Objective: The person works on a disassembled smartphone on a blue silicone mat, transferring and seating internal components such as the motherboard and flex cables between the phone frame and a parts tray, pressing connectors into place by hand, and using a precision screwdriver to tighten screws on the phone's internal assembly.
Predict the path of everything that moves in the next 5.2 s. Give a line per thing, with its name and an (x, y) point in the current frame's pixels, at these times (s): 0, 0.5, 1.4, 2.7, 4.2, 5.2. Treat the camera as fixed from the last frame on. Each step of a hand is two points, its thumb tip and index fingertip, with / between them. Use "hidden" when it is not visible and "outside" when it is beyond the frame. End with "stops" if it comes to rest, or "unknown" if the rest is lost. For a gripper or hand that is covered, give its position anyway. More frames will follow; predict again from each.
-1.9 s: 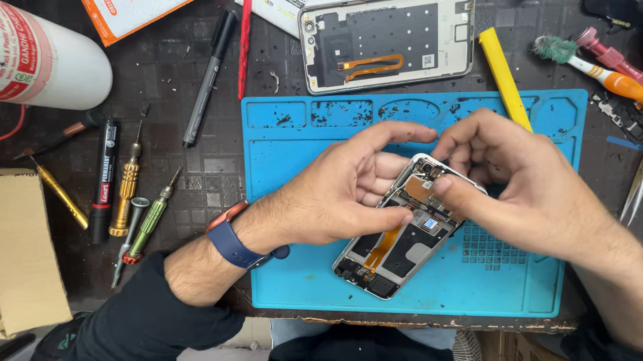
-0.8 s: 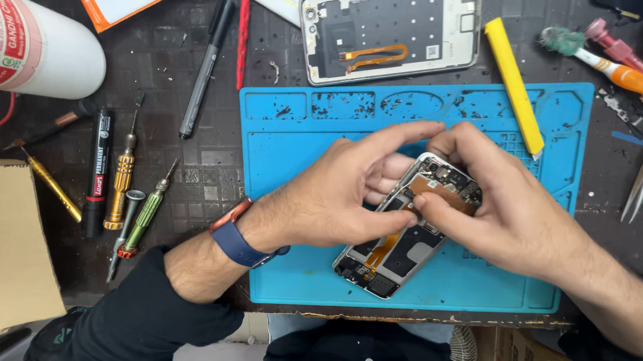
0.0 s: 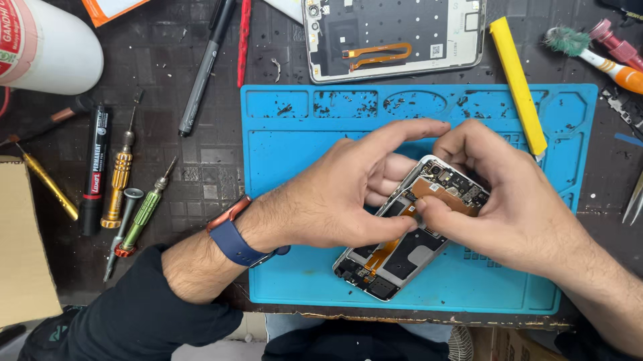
opened smartphone frame with motherboard: (409, 229) (412, 222) (412, 222) (405, 215) (408, 208) (407, 216)
left hand: (410, 225)/(446, 125) (413, 201)/(440, 125) (409, 211)/(431, 133) (408, 192)/(422, 129) (412, 175)/(396, 174) (417, 184)/(401, 177)
right hand: (426, 208)/(441, 171) (431, 198)/(440, 163) (428, 203)/(439, 165) (460, 165)/(430, 154) (444, 175)/(440, 163) (455, 159)/(449, 167)

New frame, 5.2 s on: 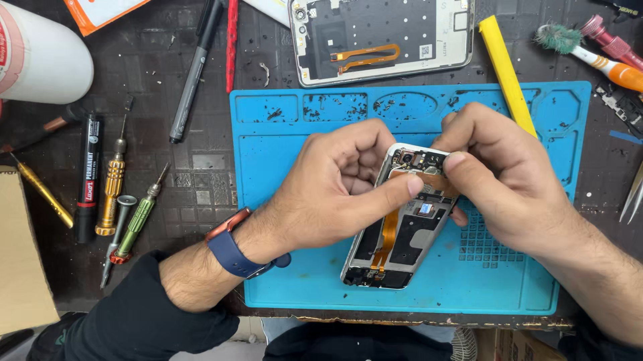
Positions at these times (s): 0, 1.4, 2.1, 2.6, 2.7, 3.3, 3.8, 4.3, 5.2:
opened smartphone frame with motherboard: (404, 217) (410, 209) (441, 158) (453, 158) (454, 157) (430, 121) (419, 117) (424, 148) (400, 221)
left hand: (412, 185)/(397, 178) (410, 180)/(399, 171) (395, 124)/(386, 126) (403, 126)/(398, 135) (397, 124)/(398, 132) (356, 94)/(372, 74) (355, 103)/(353, 103) (376, 133)/(363, 134) (399, 189)/(395, 180)
right hand: (452, 158)/(447, 167) (466, 155)/(447, 152) (382, 332)/(345, 334) (342, 314)/(326, 299) (341, 316)/(321, 303) (331, 318)/(282, 299) (337, 315)/(290, 293) (346, 332)/(306, 313) (509, 149)/(520, 117)

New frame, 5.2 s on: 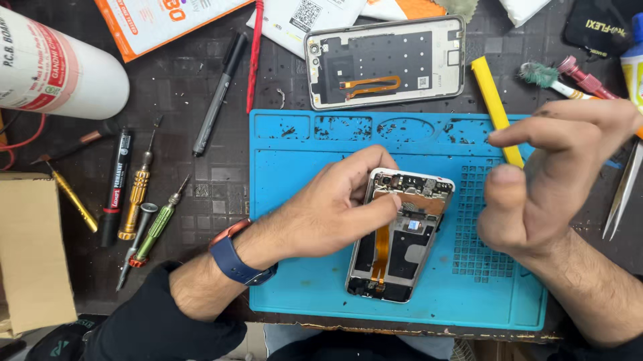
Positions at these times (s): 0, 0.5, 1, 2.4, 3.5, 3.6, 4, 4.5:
black plastic motherboard cover: (597, 133) (597, 133) (597, 133) (597, 133) (597, 133) (597, 133) (597, 133) (585, 126)
left hand: (398, 205)/(395, 196) (395, 196)/(392, 191) (401, 195)/(396, 190) (389, 192)/(411, 185) (366, 176)/(402, 176) (367, 178)/(404, 179) (379, 189)/(413, 178) (379, 191)/(412, 178)
right hand: (499, 170)/(510, 141) (482, 130)/(495, 120) (454, 137)/(455, 105) (607, 97)/(608, 93) (580, 118)/(597, 120) (583, 119)/(602, 110) (581, 116)/(597, 124) (575, 125)/(606, 127)

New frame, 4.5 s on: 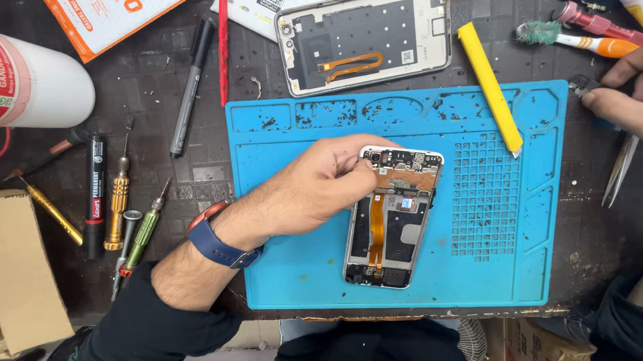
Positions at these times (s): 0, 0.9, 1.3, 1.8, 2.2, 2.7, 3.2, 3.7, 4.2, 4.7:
black plastic motherboard cover: (586, 89) (469, 124) (448, 147) (398, 157) (394, 157) stops
left hand: (373, 175)/(407, 159) (380, 170)/(414, 161) (382, 169)/(417, 156) (388, 173)/(422, 166) (387, 174)/(424, 158) (395, 171)/(426, 163) (392, 175)/(422, 149) (388, 180)/(409, 156) (390, 177)/(418, 157) (393, 176)/(422, 163)
right hand: (574, 87)/(606, 87) (497, 137)/(495, 118) (482, 144)/(505, 113) (441, 166)/(461, 162) (434, 162)/(441, 145) (427, 168)/(431, 148) (421, 167)/(423, 142) (420, 171)/(418, 145) (427, 176)/(419, 150) (433, 181)/(418, 152)

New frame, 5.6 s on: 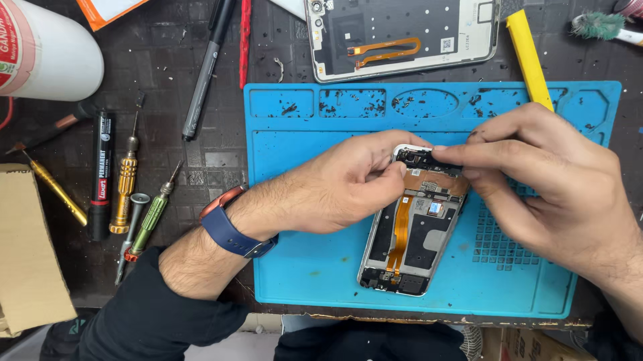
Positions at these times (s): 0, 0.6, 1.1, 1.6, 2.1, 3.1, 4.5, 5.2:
opened smartphone frame with motherboard: (413, 221) (413, 221) (414, 222) (416, 232) (413, 236) (411, 231) (418, 236) (416, 235)
black plastic motherboard cover: (429, 161) (428, 164) (429, 165) (436, 182) (438, 189) (434, 179) (436, 185) (430, 184)
left hand: (408, 173)/(437, 165) (410, 174)/(439, 162) (413, 174)/(444, 164) (409, 183)/(451, 167) (426, 176)/(440, 192) (419, 176)/(424, 180) (408, 190)/(437, 180) (415, 197)/(431, 182)
right hand: (475, 172)/(446, 147) (469, 177)/(443, 149) (466, 179)/(448, 159) (474, 190)/(478, 186) (467, 196)/(483, 196) (471, 183)/(472, 185) (468, 186)/(482, 191) (463, 187)/(477, 189)

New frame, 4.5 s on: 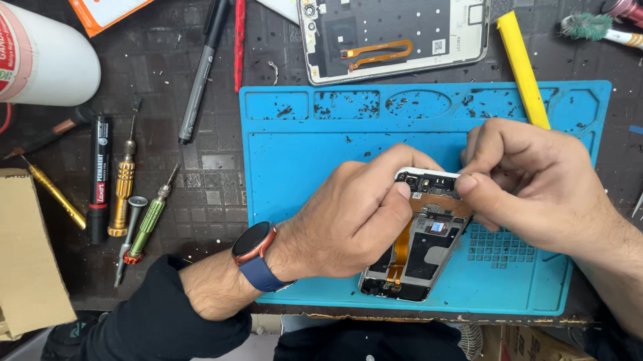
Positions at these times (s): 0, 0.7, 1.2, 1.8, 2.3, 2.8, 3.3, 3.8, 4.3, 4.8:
opened smartphone frame with motherboard: (415, 235) (412, 234) (417, 231) (417, 230) (423, 229) (444, 184) (421, 211) (389, 199) (387, 200) (386, 204)
black plastic motherboard cover: (432, 185) (426, 183) (435, 180) (435, 179) (441, 179) (474, 132) (482, 199) (456, 193) (450, 197) (448, 204)
pink-red precision screwdriver: (625, 8) (625, 8) (625, 8) (625, 8) (625, 8) (625, 8) (625, 8) (640, 20) outside (635, 20)
left hand: (403, 190)/(432, 179) (411, 197)/(426, 181) (410, 192)/(422, 175) (410, 191)/(422, 178) (416, 187)/(429, 174) (416, 177)/(425, 161) (410, 207)/(450, 166) (393, 185)/(423, 155) (380, 190)/(408, 162) (381, 200)/(408, 169)
right hand: (464, 185)/(478, 190) (459, 186)/(472, 188) (479, 154)/(475, 182) (473, 186)/(473, 183) (482, 181)/(483, 182) (520, 145)/(520, 142) outside/(640, 34) unknown

